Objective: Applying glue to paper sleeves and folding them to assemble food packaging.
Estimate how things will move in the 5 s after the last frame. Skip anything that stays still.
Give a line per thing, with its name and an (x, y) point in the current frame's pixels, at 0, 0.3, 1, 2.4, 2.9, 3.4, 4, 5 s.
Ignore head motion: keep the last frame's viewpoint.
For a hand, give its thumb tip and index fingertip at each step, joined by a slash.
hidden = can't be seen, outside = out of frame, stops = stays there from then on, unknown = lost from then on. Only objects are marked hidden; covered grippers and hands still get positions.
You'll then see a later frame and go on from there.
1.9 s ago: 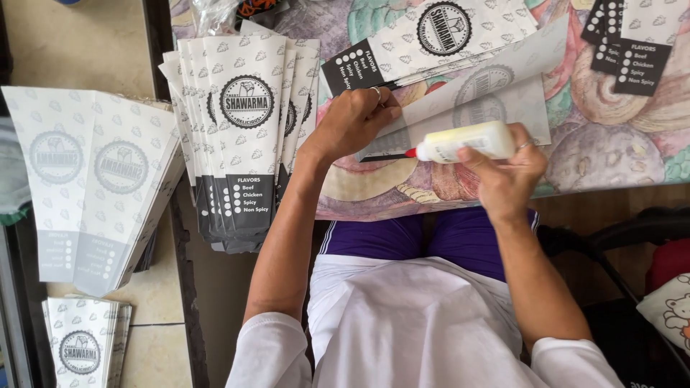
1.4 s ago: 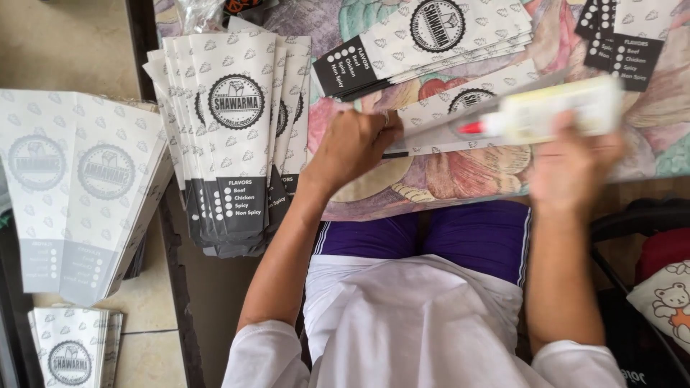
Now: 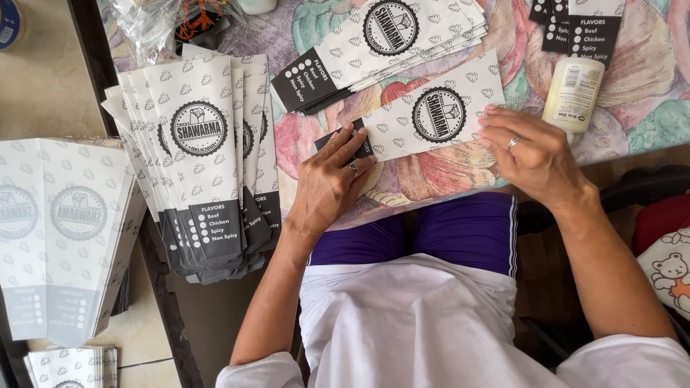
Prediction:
white glue bottle with red tip: (572, 97) (572, 97) (572, 97) (572, 97) (572, 97) (572, 97) (572, 97) (608, 122)
printed shawarma paper sleeve: (420, 120) (420, 119) (427, 121) (419, 122) (419, 124) (357, 175) (180, 161) (180, 161)
printed shawarma paper sleeve: (373, 38) (373, 38) (373, 38) (373, 38) (373, 38) (374, 42) (412, 130) (418, 126)
left hand: (375, 164)/(373, 161) (375, 171)/(373, 160) (407, 126)/(421, 104) (348, 161)/(318, 134) (377, 164)/(355, 133) (314, 204)/(295, 180) (371, 177)/(368, 157) (368, 141)/(355, 145)
right hand: (492, 131)/(480, 131) (480, 137)/(479, 120) (482, 147)/(480, 52) (462, 142)/(496, 49) (497, 158)/(530, 92) (427, 69)/(405, 32) (489, 153)/(465, 130) (596, 128)/(651, 106)

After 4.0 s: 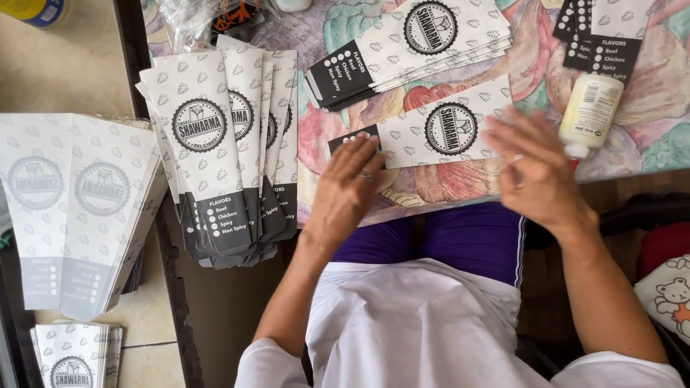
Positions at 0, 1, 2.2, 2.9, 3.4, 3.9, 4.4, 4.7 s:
white glue bottle with red tip: (589, 113) (630, 134) (417, 159) (581, 120) (585, 114) stops
left hand: (390, 175)/(388, 155) (388, 139)/(374, 143) (376, 121)/(371, 125) (391, 166)/(389, 157) (389, 162)/(394, 164) (394, 163)/(393, 167) (392, 172)/(394, 162) (403, 165)/(392, 169)
right hand: (507, 160)/(486, 135) (614, 142)/(670, 123) (418, 165)/(442, 150) (586, 108)/(612, 98) (492, 149)/(486, 146) (487, 146)/(487, 148) (477, 154)/(491, 147) (475, 155)/(486, 141)

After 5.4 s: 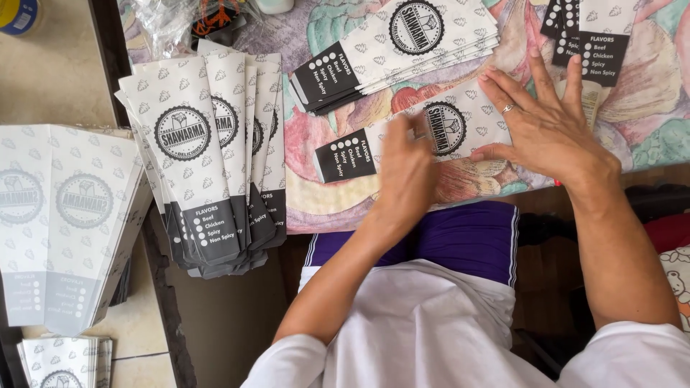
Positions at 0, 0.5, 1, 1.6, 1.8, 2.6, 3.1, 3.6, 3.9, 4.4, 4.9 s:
white glue bottle with red tip: (582, 103) (582, 103) (582, 103) (582, 103) (582, 103) (582, 103) (582, 103) (619, 121) (564, 139) (593, 132) (502, 147)
printed shawarma paper sleeve: (424, 133) (421, 132) (411, 135) (419, 136) (420, 136) (212, 149) (204, 157) stops
printed shawarma paper sleeve: (397, 38) (397, 38) (397, 38) (397, 38) (397, 38) (397, 43) (425, 128) stops
left hand: (415, 157)/(421, 156) (357, 165)/(362, 158) (346, 174)/(322, 145) (346, 175)/(320, 146) (345, 175)/(322, 144) (181, 178)/(144, 167) (381, 169)/(379, 146) (375, 162)/(376, 157) (361, 142)/(356, 143) (362, 140)/(353, 145) (356, 138)/(343, 150)
right hand: (476, 157)/(482, 76) (474, 159)/(483, 71) (396, 209)/(402, 103) (428, 223)/(446, 145) (483, 203)/(522, 134) (434, 63)/(413, 52) (535, 124)/(524, 114) (604, 129)/(628, 120) (555, 141)/(596, 129) (584, 130)/(623, 126) (501, 149)/(531, 135)

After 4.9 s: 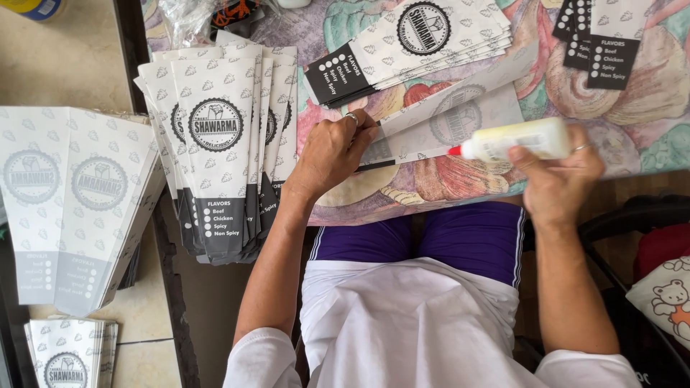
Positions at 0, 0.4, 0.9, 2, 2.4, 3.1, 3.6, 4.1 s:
white glue bottle with red tip: (515, 141) (405, 159) (590, 122) (584, 119) stops
left hand: (370, 130)/(356, 142) (369, 127)/(368, 131) (390, 161)/(390, 157) (390, 161)/(391, 161) (384, 167)/(386, 164) (419, 185)/(418, 153) (412, 168)/(414, 154) (415, 166)/(414, 153)
right hand: (512, 146)/(542, 133) (401, 167)/(419, 150) (600, 108)/(613, 111) (493, 138)/(488, 137) (494, 140)/(489, 137) (462, 152)/(453, 131) (484, 98)/(474, 77) (472, 115)/(472, 85)

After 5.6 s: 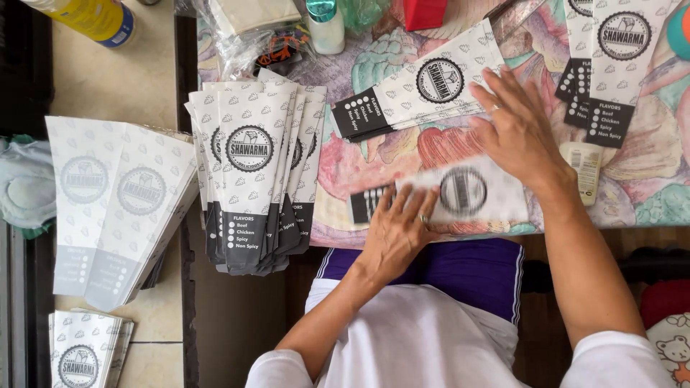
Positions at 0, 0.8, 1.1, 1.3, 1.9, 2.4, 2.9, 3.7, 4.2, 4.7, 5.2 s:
white glue bottle with red tip: (581, 175) (581, 175) (572, 178) (580, 181) (587, 191) (592, 193) (458, 194) (574, 173) stops
printed shawarma paper sleeve: (444, 195) (440, 166) (441, 167) (441, 167) (448, 169) (450, 169) (441, 158) (442, 168) stops
left hand: (444, 232)/(435, 190) (321, 164)/(318, 150) (404, 195)/(411, 174) (403, 197)/(409, 181) (409, 178)/(400, 179) (403, 166)/(391, 169) (394, 158)/(389, 160) (410, 201)/(408, 186) (405, 199)/(410, 192) (398, 199)/(410, 192) (400, 199)/(418, 189)
right hand: (474, 118)/(471, 86) (475, 195)/(467, 180) (558, 187)/(611, 158) (564, 188)/(585, 165) (580, 195)/(619, 192) (584, 195)/(620, 205) (453, 201)/(480, 189) (583, 163)/(597, 154) (497, 191)/(492, 188) (492, 188)/(492, 189) (492, 187)/(492, 184)

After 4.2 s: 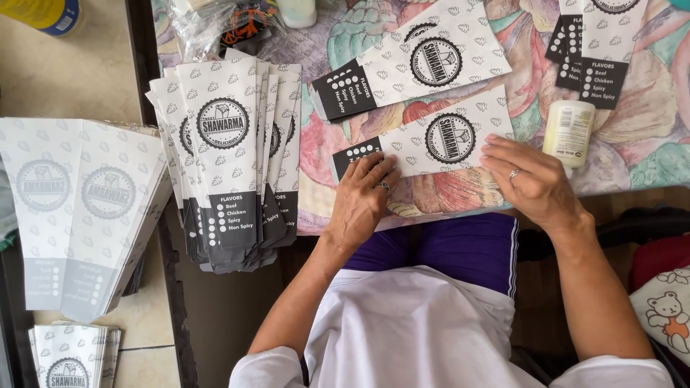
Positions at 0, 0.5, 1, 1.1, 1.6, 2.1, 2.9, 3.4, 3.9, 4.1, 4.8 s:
printed shawarma paper sleeve: (430, 142) (431, 143) (430, 143) (431, 144) (431, 145) (433, 144) (429, 146) (431, 146) (431, 148) (431, 148) (237, 149)
printed shawarma paper sleeve: (416, 69) (416, 69) (416, 69) (416, 69) (416, 69) (416, 69) (416, 69) (416, 69) (416, 69) (416, 69) (421, 84)
left hand: (391, 178)/(397, 171) (385, 179)/(396, 171) (387, 179)/(405, 166) (401, 185)/(424, 166) (414, 187)/(421, 170) (429, 140)/(440, 142) (352, 182)/(335, 154) (354, 182)/(334, 155) (353, 182)/(332, 152) (353, 201)/(359, 153) (212, 190)/(216, 193)
right hand: (487, 163)/(482, 160) (482, 160)/(482, 161) (482, 159)/(481, 156) (477, 163)/(479, 155) (485, 168)/(473, 93) (484, 165)/(474, 94) (471, 182)/(481, 79) (484, 136)/(520, 72) (480, 213)/(518, 146) (486, 195)/(520, 137) (459, 98)/(443, 92)

